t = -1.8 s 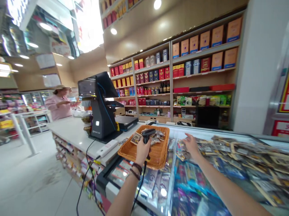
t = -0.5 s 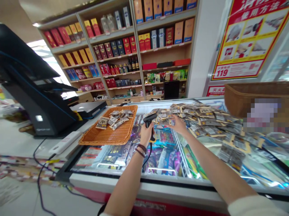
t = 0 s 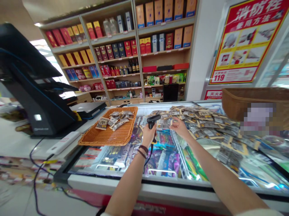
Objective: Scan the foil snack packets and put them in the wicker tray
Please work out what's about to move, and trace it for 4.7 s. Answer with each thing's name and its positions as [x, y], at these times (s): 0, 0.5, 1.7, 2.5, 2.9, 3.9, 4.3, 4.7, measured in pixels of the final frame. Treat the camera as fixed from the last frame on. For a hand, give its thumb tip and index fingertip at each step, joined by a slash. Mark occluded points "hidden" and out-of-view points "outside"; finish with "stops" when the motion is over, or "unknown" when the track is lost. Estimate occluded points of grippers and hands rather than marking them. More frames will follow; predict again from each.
black handheld barcode scanner: [153, 121] [154, 119] [144, 111] [115, 115] [140, 112] [151, 119] stops
foil snack packet: [168, 122] [167, 117] [165, 113] hidden hidden hidden hidden hidden
left hand: [157, 123]/[154, 129] [159, 123]/[155, 129] [148, 115]/[145, 120] [120, 116]/[118, 123] [145, 115]/[141, 121] [155, 123]/[152, 128] stops
right hand: [168, 127]/[171, 119] [168, 119]/[171, 116] [167, 114]/[171, 114] [156, 118]/[154, 115] [177, 119]/[177, 117] unknown

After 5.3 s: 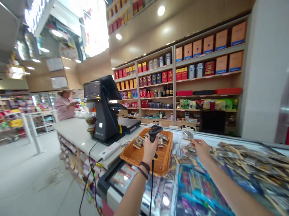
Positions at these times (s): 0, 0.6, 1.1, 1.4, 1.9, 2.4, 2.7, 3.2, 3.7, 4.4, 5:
black handheld barcode scanner: [154, 131] [142, 136] [180, 142] [190, 154] [183, 153] [191, 154] [195, 155] [197, 157] [176, 140] [136, 138] [182, 147]
foil snack packet: hidden hidden hidden [213, 165] [216, 165] [212, 158] [210, 159] [211, 160] [206, 146] [160, 140] hidden
left hand: [159, 135]/[156, 141] [146, 139]/[144, 145] [186, 147]/[181, 153] [196, 160]/[193, 166] [189, 157]/[186, 164] [197, 161]/[192, 166] [200, 163]/[195, 168] [202, 165]/[196, 169] [182, 146]/[178, 151] [140, 141]/[137, 147] [186, 152]/[183, 158]
right hand: [189, 137]/[194, 140] [184, 144]/[182, 141] [222, 161]/[221, 159] [210, 164]/[212, 166] [211, 167]/[218, 164] [215, 160]/[219, 157] [214, 158]/[216, 157] [217, 158]/[218, 157] [210, 147]/[213, 152] [164, 140]/[167, 137] [198, 159]/[201, 163]

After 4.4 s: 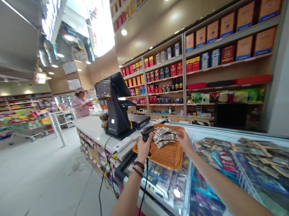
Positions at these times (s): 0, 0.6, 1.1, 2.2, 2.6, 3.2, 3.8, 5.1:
black handheld barcode scanner: [147, 132] [196, 142] hidden [209, 153] [196, 142] [149, 129] [154, 130] [207, 149]
foil snack packet: hidden hidden [217, 154] [226, 149] [222, 152] hidden hidden hidden
left hand: [151, 135]/[149, 140] [200, 147]/[197, 153] unknown
right hand: [176, 135]/[178, 131] [214, 155]/[218, 159] [214, 155]/[216, 159] [238, 152]/[237, 155] [238, 150]/[240, 156] unknown

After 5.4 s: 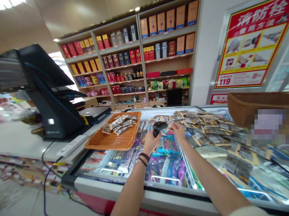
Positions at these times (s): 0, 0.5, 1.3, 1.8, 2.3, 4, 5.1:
black handheld barcode scanner: [159, 127] [161, 127] [103, 121] [103, 124] [139, 117] [150, 126] [152, 126]
foil snack packet: [168, 126] [168, 126] [132, 111] hidden hidden hidden hidden
left hand: [161, 133]/[158, 135] [162, 133]/[159, 136] [108, 124]/[106, 129] [108, 127]/[105, 132] [143, 122]/[141, 127] [154, 129]/[151, 134] [155, 130]/[153, 134]
right hand: [169, 122]/[170, 125] [170, 122]/[172, 124] [136, 109]/[138, 111] [134, 120]/[133, 119] [189, 115]/[189, 113] unknown

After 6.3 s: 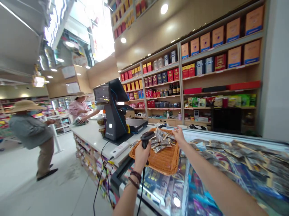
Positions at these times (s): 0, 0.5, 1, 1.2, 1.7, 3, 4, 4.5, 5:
black handheld barcode scanner: [147, 137] [178, 140] [213, 155] [211, 157] [224, 161] [158, 135] [217, 159] [217, 160] [221, 161]
foil snack packet: [169, 128] [150, 152] stops
foil snack packet: hidden hidden [232, 169] [240, 164] [241, 164] [176, 135] [163, 149] stops
foil snack packet: hidden hidden hidden hidden hidden hidden [243, 181] [242, 176] [245, 168]
left hand: [150, 141]/[148, 147] [183, 145]/[180, 151] [218, 162]/[215, 167] [217, 163]/[213, 169] [228, 172]/[222, 174] [161, 138]/[158, 145] [223, 165]/[217, 171] [222, 168]/[219, 173] [225, 170]/[220, 175]
right hand: [172, 131]/[174, 127] [221, 149]/[223, 149] [229, 170]/[232, 165] [241, 169]/[246, 165] [242, 164]/[245, 164] [183, 135]/[185, 135] [238, 179]/[244, 180] [236, 173]/[247, 179] [242, 167]/[249, 168]

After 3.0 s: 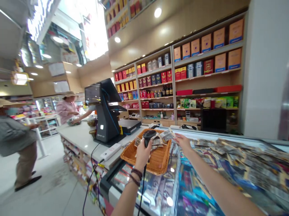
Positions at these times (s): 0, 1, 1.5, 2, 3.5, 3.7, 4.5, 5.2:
black handheld barcode scanner: [149, 136] [203, 157] [203, 158] [207, 159] [156, 138] [146, 139] [192, 146] [201, 156]
foil snack packet: [168, 135] [155, 149] stops
foil snack packet: hidden [225, 175] [224, 171] [227, 163] [182, 138] [162, 141] stops
foil snack packet: hidden hidden hidden hidden hidden hidden [208, 174] [225, 173]
left hand: [152, 139]/[150, 145] [208, 162]/[203, 168] [207, 165]/[205, 170] [210, 167]/[206, 171] [160, 140]/[158, 147] [150, 140]/[147, 148] [197, 150]/[194, 158] [206, 162]/[202, 169]
right hand: [174, 135]/[176, 135] [222, 174]/[227, 174] [220, 168]/[229, 173] [224, 163]/[231, 163] [181, 138]/[182, 139] [173, 140]/[172, 137] [209, 178]/[212, 172] [229, 176]/[234, 178]

